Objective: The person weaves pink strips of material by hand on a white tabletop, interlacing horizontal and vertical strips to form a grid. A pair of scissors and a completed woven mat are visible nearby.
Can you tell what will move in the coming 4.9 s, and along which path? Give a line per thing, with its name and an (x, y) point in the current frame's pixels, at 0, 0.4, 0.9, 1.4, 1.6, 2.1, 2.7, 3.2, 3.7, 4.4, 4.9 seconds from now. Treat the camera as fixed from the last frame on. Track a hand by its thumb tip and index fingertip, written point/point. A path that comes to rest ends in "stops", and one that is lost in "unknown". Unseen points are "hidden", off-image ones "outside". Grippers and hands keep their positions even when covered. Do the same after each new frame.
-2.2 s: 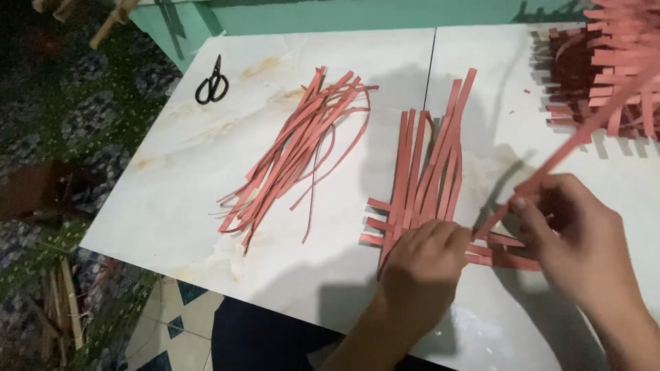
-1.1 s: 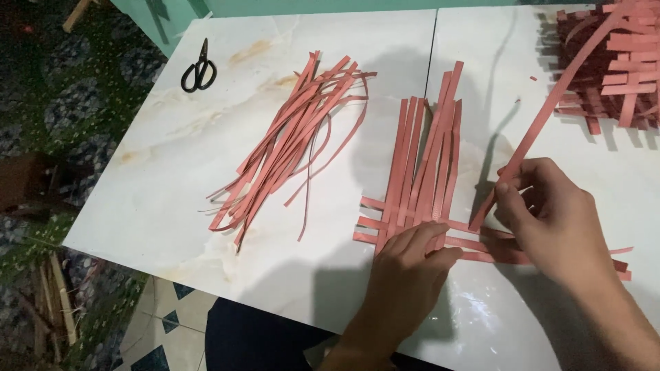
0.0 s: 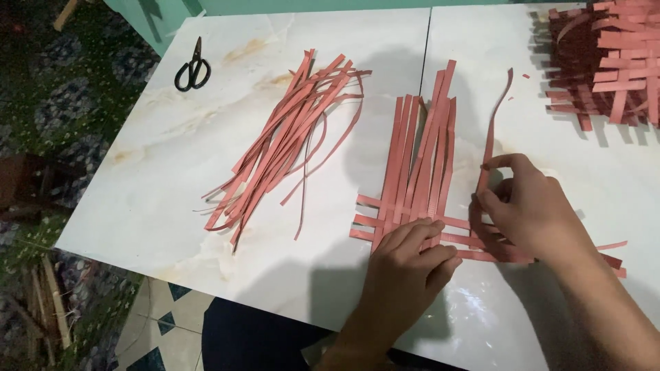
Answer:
single pink strip: (488, 157) (490, 161) (493, 177) (466, 181) (458, 183) (455, 185) (453, 186) (460, 189) stops
left hand: (449, 251)/(447, 261) (451, 254)/(446, 262) (443, 253)/(445, 260) (419, 257)/(442, 223) (419, 266)/(439, 223) (418, 259)/(437, 223) (425, 256)/(444, 222) (364, 232)/(382, 203) (421, 257)/(403, 210) (395, 259)/(431, 227) (393, 257)/(434, 229)
right hand: (486, 193)/(487, 173) (495, 196)/(490, 175) (488, 222)/(494, 197) (456, 275)/(463, 209) (449, 275)/(453, 212) (456, 271)/(449, 215) (437, 288)/(440, 231) (460, 265)/(473, 207) (461, 263)/(457, 218) (528, 288)/(532, 259) (484, 331)/(492, 271)

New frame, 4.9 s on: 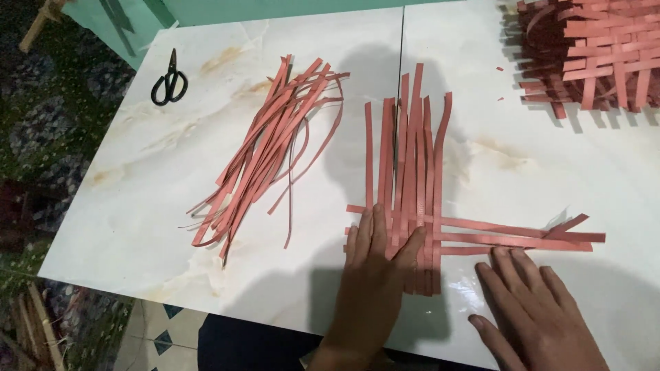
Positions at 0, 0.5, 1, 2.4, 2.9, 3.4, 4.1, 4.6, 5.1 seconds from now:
left hand: (383, 259)/(420, 228) (388, 263)/(420, 228) (382, 268)/(420, 226) (389, 262)/(422, 228) (384, 266)/(422, 229) (388, 271)/(423, 228) (382, 270)/(419, 227) (397, 264)/(419, 226) (392, 266)/(417, 226)
right hand: (476, 324)/(480, 264) (468, 322)/(487, 253) (475, 332)/(510, 263) (557, 273)/(564, 264) (553, 275)/(553, 271) (546, 277)/(549, 291) (561, 272)/(553, 259) (554, 278)/(534, 267) (569, 299)/(512, 268)

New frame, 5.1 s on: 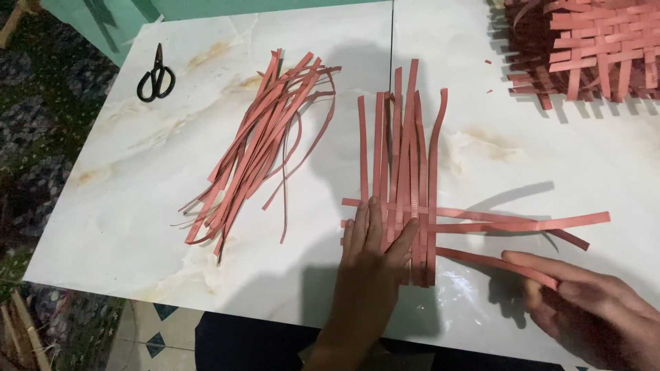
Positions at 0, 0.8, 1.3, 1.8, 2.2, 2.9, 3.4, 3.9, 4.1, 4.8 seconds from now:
single pink strip: (433, 181) (433, 181) (433, 181) (433, 181) (433, 181) (433, 181) (433, 181) (467, 186) (467, 186) (458, 175)
left hand: (390, 257)/(414, 217) (374, 263)/(413, 218) (377, 261)/(413, 218) (384, 255)/(417, 217) (380, 259)/(415, 218) (377, 260)/(416, 218) (380, 261)/(415, 219) (393, 252)/(414, 217) stops
right hand: (561, 283)/(506, 256) (521, 268)/(491, 233) (517, 257)/(499, 260) (540, 275)/(517, 278) (540, 268)/(535, 284) (567, 275)/(626, 226) (534, 228)/(518, 181) (459, 213)/(454, 206) (466, 202)/(466, 214) (437, 267)/(448, 189)

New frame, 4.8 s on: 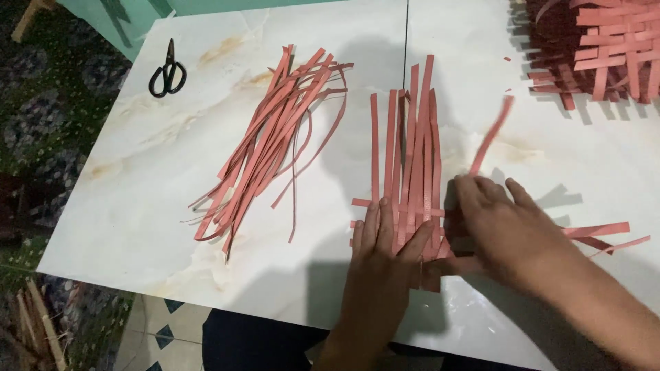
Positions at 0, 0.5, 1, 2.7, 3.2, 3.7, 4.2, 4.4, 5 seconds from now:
single pink strip: (471, 177) (444, 184) (444, 182) (448, 179) stops
left hand: (404, 258)/(426, 220) (421, 263)/(428, 219) (433, 266)/(431, 222) (462, 263)/(481, 227) (457, 259)/(473, 231) (453, 261)/(470, 232) stops
right hand: (447, 271)/(461, 191) (440, 282)/(440, 166) (440, 274)/(437, 158) unknown

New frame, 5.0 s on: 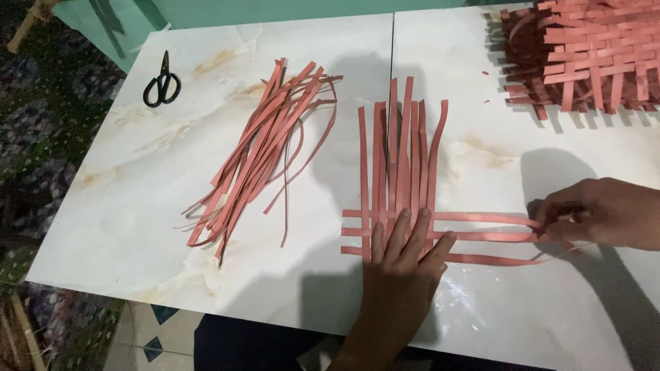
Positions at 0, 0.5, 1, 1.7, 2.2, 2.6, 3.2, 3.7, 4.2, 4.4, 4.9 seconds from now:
right hand: (541, 234)/(546, 244) (553, 213)/(552, 214) (569, 225)/(556, 227) (525, 254)/(500, 261) (480, 230)/(464, 243) (451, 213)/(444, 221) (456, 203)/(444, 205) (473, 203)/(463, 208) (551, 200)/(531, 187) (526, 217)/(533, 231) (540, 219)/(556, 222)

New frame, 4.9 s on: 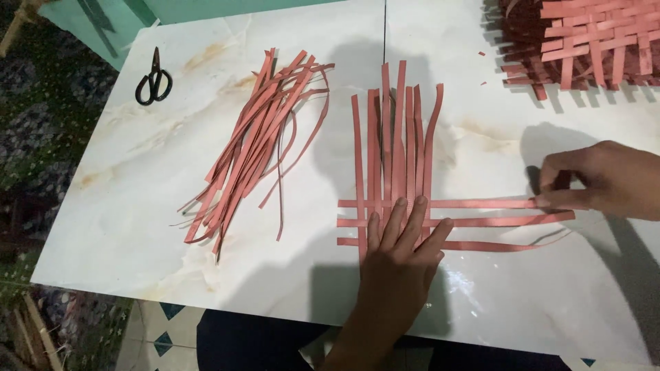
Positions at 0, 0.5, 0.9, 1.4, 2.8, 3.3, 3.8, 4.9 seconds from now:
left hand: (430, 248)/(445, 222) (432, 251)/(447, 219) (438, 250)/(449, 218) (441, 254)/(457, 223) (434, 247)/(447, 218) (435, 250)/(442, 219) (380, 233)/(403, 192) (386, 229)/(401, 205)
right hand: (539, 201)/(556, 204) (529, 269)/(516, 222) (492, 278)/(514, 202) (500, 257)/(508, 194) (543, 243)/(582, 241) (541, 240)/(582, 261) (490, 276)/(485, 257) (448, 237)/(437, 205)

